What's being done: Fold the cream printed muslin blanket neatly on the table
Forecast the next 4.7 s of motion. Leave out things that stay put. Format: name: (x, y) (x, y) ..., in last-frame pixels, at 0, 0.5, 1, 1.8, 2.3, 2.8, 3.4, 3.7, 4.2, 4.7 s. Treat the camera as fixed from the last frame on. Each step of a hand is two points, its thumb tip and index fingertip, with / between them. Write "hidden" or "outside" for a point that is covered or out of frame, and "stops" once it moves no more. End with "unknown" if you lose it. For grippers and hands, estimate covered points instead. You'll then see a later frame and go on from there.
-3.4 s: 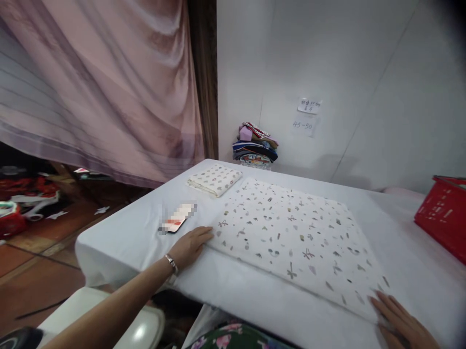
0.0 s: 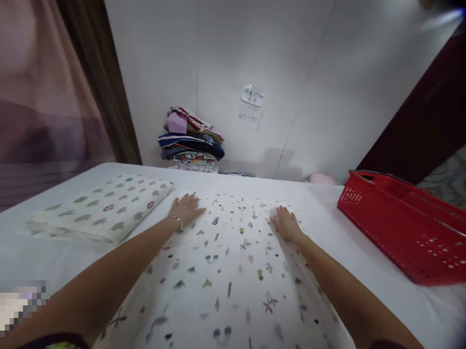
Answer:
left hand: (202, 208)/(197, 199) (192, 197)/(188, 193) unknown
right hand: (273, 218)/(277, 209) (282, 208)/(285, 205) (289, 204)/(293, 203) (257, 201)/(255, 202) (257, 200)/(254, 199) (256, 200)/(253, 199) (256, 197)/(253, 199) (254, 197)/(253, 198) (249, 207)/(251, 200) (279, 217)/(283, 210)

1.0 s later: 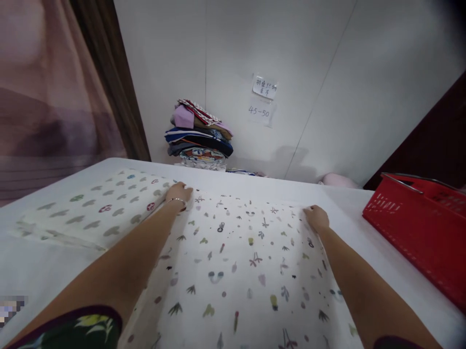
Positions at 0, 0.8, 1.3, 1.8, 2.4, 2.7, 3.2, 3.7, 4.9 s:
right hand: (306, 210)/(310, 209) (269, 205)/(267, 206) (269, 203)/(266, 202) (268, 204)/(265, 202) (268, 200)/(265, 202) (266, 200)/(265, 201) (260, 212)/(262, 203) (296, 226)/(300, 217) outside/(383, 335)

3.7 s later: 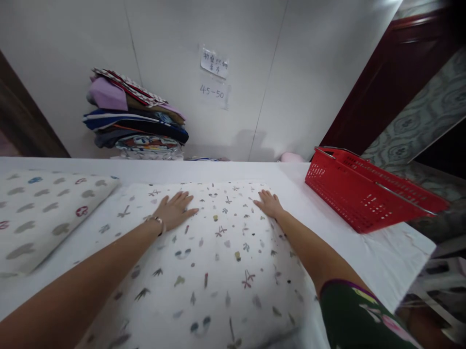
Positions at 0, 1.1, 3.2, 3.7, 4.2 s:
cream printed muslin blanket: (202, 244) (202, 244) (209, 249) stops
right hand: (255, 201)/(258, 193) (314, 269)/(311, 256) unknown

